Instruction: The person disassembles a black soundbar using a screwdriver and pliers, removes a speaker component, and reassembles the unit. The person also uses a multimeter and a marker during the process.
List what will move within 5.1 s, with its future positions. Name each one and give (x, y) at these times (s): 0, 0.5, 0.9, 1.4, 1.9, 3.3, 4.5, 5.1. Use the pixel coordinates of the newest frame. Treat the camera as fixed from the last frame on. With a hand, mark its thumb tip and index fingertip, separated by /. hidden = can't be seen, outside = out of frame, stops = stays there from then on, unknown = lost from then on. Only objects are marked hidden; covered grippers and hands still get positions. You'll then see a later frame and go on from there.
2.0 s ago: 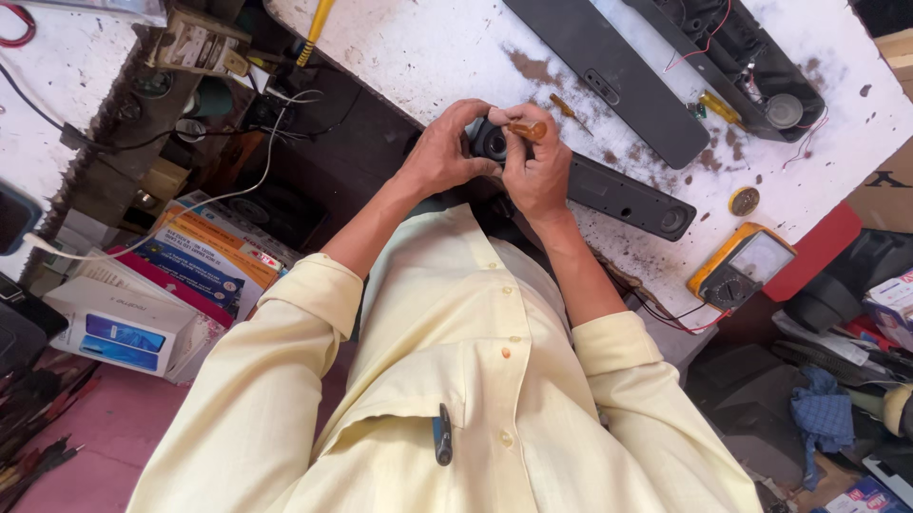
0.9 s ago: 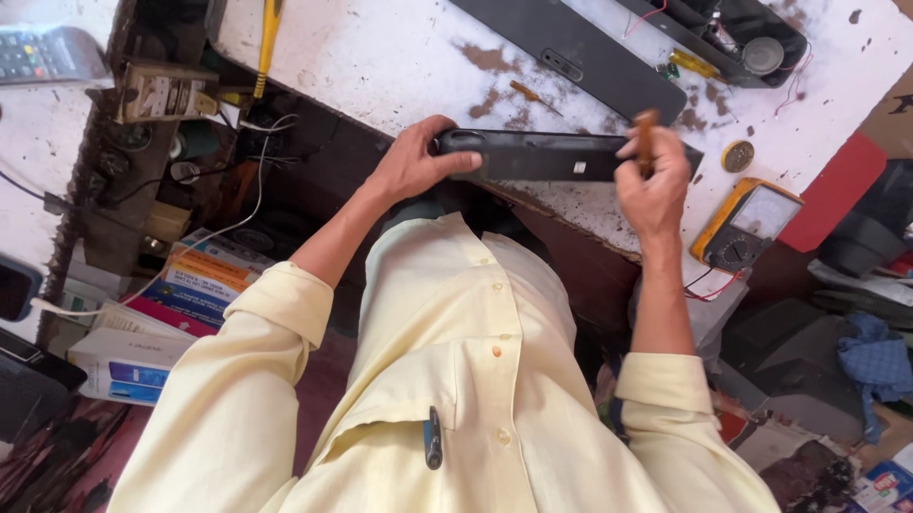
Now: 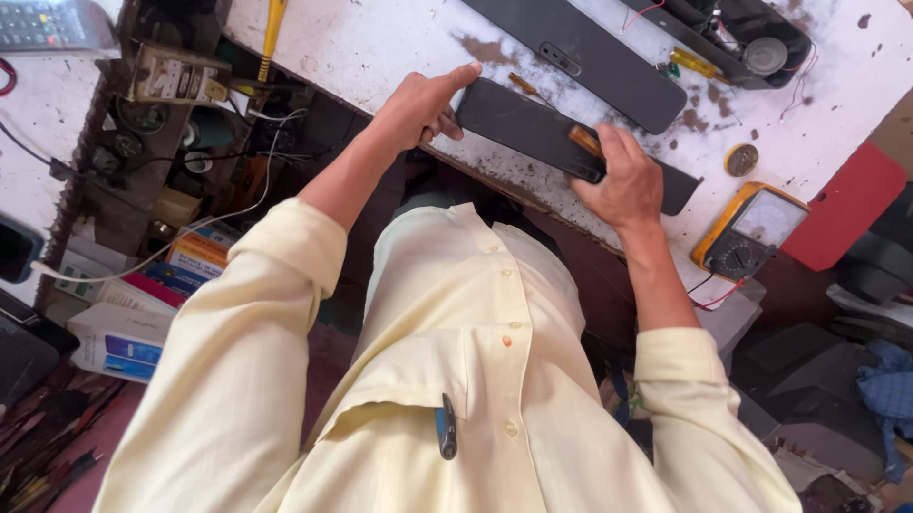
black soundbar with two round speakers: (571, 147) (575, 143) (570, 163) (562, 158) (547, 143) (559, 142) (563, 145) (567, 143)
screwdriver with amber-orange handle: (585, 141) (578, 151) (568, 191) (547, 193) (610, 105) (505, 102) (524, 133) (512, 136)
left hand: (473, 71)/(452, 121) (451, 73)/(443, 119) (466, 103)/(474, 139) (458, 166)/(472, 90) (459, 161)/(446, 82) (460, 147)/(464, 89) (457, 147)/(468, 92) (443, 143)/(446, 103)
right hand: (571, 173)/(597, 124) (575, 178)/(587, 120) (570, 189)/(595, 148) (564, 204)/(578, 153) (602, 115)/(600, 105) (489, 110)/(495, 119) (500, 131)/(504, 136) (489, 133)/(493, 134)

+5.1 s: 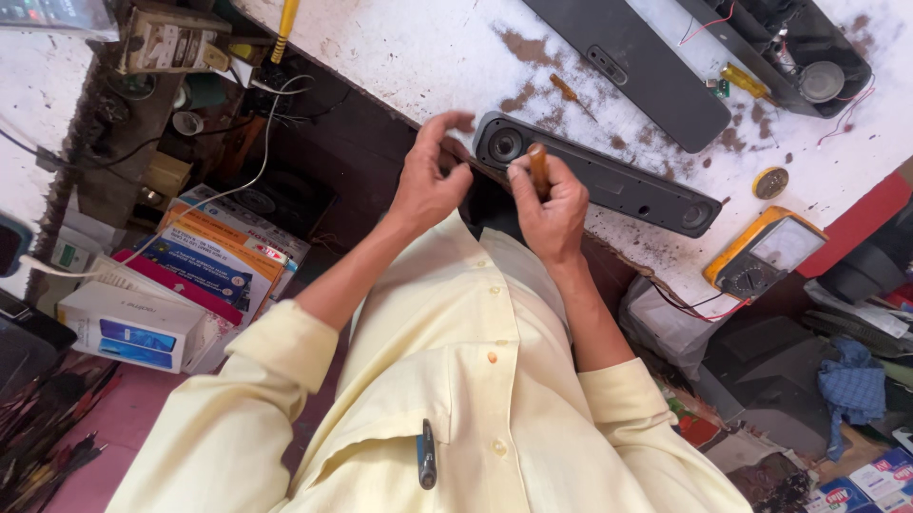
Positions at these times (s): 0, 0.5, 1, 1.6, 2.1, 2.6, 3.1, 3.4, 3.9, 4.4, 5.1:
black soundbar with two round speakers: (598, 174) (598, 174) (581, 181) (580, 180) (581, 189) (581, 189) (582, 186) (580, 185) (579, 184) (580, 183) (705, 254)
screwdriver with amber-orange handle: (538, 171) (605, 133) (528, 122) (524, 131) (490, 150) (496, 149) (511, 157) (507, 154) (497, 144) (627, 148) (709, 278)
left hand: (461, 166)/(467, 123) (457, 157)/(463, 156) (459, 161)/(460, 138) (477, 147)/(483, 118) (482, 137)/(484, 127) (480, 159)/(466, 122) (484, 163)/(470, 129) (484, 160)/(471, 127) (484, 155)/(469, 123) (479, 156)/(475, 116) (579, 183)/(580, 146)
right hand: (513, 167)/(517, 167) (607, 116)/(609, 105) (506, 120)/(522, 107) (504, 126)/(523, 113) (471, 165)/(487, 141) (483, 161)/(495, 156) (477, 147)/(502, 159) (481, 149)/(509, 167) (485, 148)/(508, 130) (606, 166)/(649, 100) (684, 283)/(740, 242)

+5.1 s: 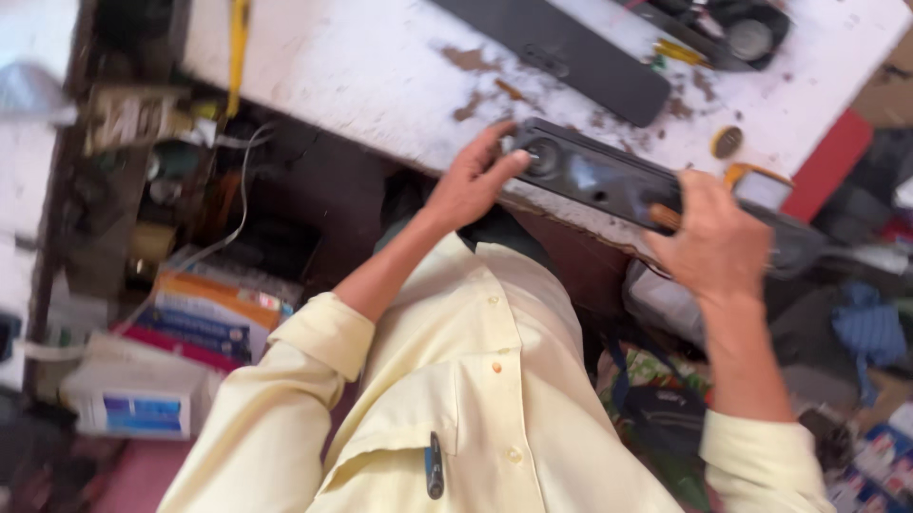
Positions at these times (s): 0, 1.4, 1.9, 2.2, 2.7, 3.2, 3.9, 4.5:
black soundbar with two round speakers: (659, 197) outside outside outside outside outside (572, 187) (535, 172)
screwdriver with amber-orange handle: (666, 217) outside outside outside outside outside (577, 206) (561, 114)
left hand: (522, 159)/(516, 126) (848, 462)/(850, 460) (819, 500)/(815, 500) (810, 505)/(804, 500) (801, 499)/(792, 498) (788, 451)/(785, 448) (466, 141)/(468, 139) (439, 148)/(436, 136)
right hand: (646, 228)/(683, 175) outside outside outside outside outside (567, 214)/(583, 167) (550, 125)/(547, 106)

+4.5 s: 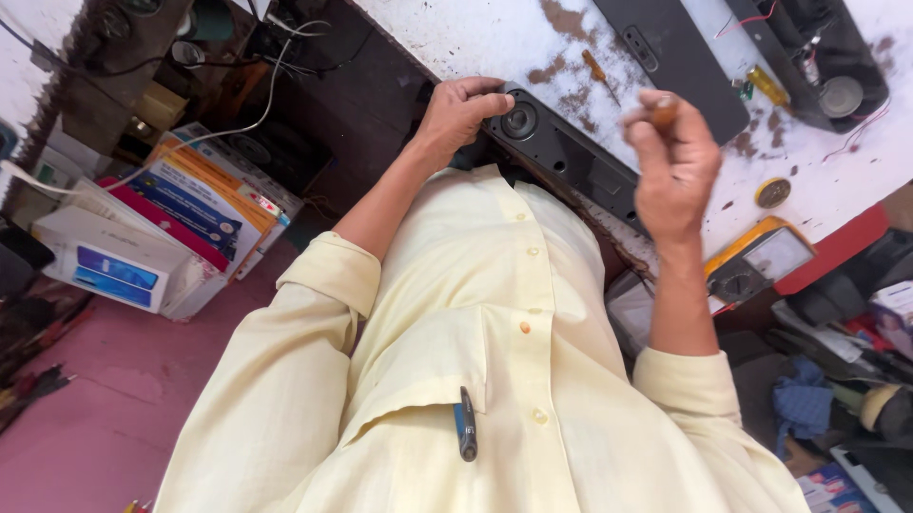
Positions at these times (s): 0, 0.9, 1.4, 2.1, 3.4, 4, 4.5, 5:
screwdriver with amber-orange handle: (658, 118) (576, 110) (533, 124) (558, 133) (550, 125) (556, 123) (567, 121) (566, 106)
left hand: (506, 103)/(505, 89) (509, 107)/(516, 95) (508, 106)/(513, 92) (512, 111)/(519, 103) (511, 111)/(516, 97) (512, 106)/(517, 96) (514, 102)/(517, 92) (523, 89)/(528, 82)
right hand: (640, 125)/(646, 104) (547, 107)/(573, 90) (535, 136)/(541, 101) (532, 118)/(553, 135) (531, 117)/(556, 138) (536, 124)/(556, 131) (535, 112)/(561, 120) (540, 102)/(571, 81)

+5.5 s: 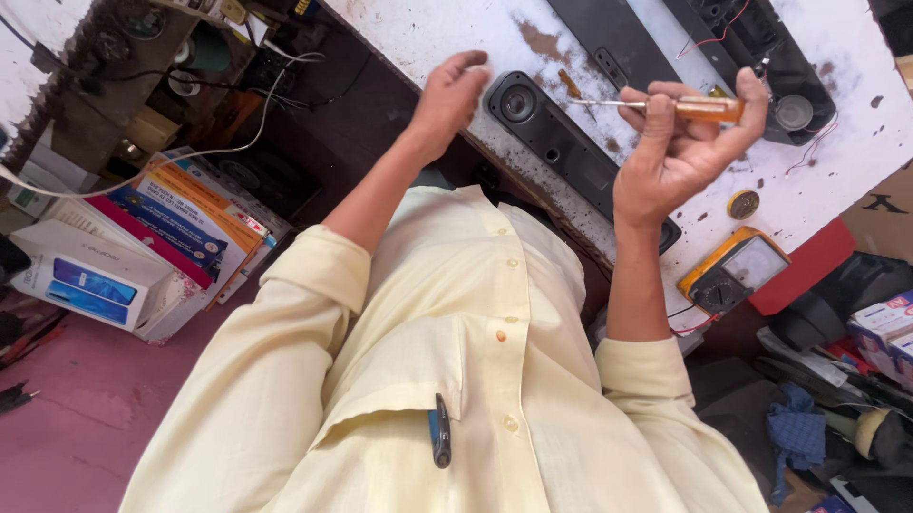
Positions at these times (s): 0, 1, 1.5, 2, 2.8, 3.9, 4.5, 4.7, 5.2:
screwdriver with amber-orange handle: (668, 107) (632, 151) (525, 140) (512, 119) (559, 93) (502, 111) (526, 122) (516, 122) (519, 100)
left hand: (485, 77)/(486, 57) (474, 99)/(482, 97) (482, 128)/(490, 117) (470, 125)/(472, 113) (480, 128)/(479, 101) (456, 110)/(470, 76) outside outside outside
right hand: (667, 99)/(751, 79) (627, 145)/(685, 122) (502, 134)/(507, 123) (497, 112)/(501, 104) (537, 96)/(541, 78) (490, 126)/(508, 74) (484, 101)/(510, 109) (485, 100)/(509, 106) (480, 94)/(511, 104)

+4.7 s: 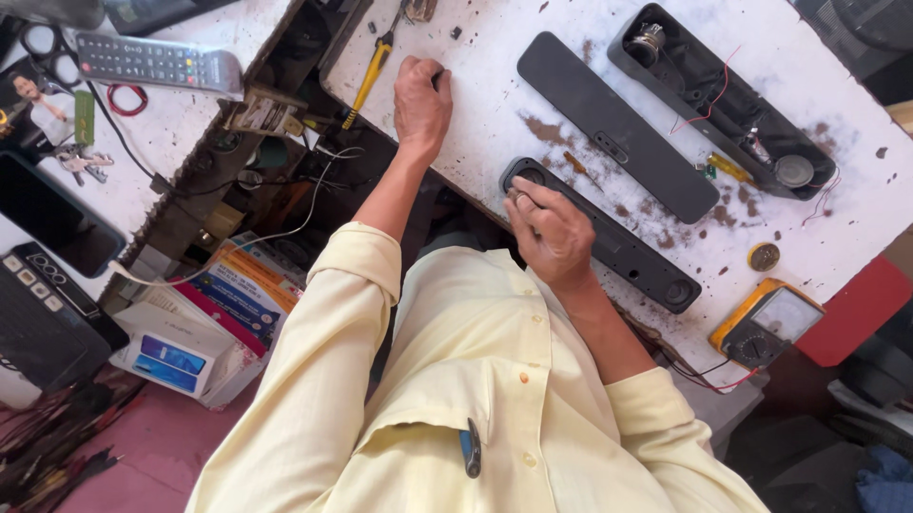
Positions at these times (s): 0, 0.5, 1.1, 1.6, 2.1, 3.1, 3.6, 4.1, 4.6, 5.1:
screwdriver with amber-orange handle: (534, 217) (535, 199) (542, 211) (556, 232) (539, 217) (552, 213) (551, 204) (563, 194) (557, 194) (557, 202)
left hand: (446, 72)/(441, 74) (447, 71)/(436, 71) (459, 132)/(452, 133) (488, 213)/(486, 218) (494, 219)/(499, 216) (518, 220)/(517, 221) (518, 206)/(521, 208) (519, 211)/(522, 212) (516, 210)/(521, 187) (522, 222)/(529, 218)
right hand: (507, 200)/(526, 206) (502, 196)/(528, 203) (512, 206)/(536, 210) (520, 224)/(543, 228) (528, 218)/(541, 219) (532, 199)/(546, 207) (532, 196)/(551, 199) (535, 189)/(551, 196) (534, 196)/(552, 199) (530, 193)/(553, 208)

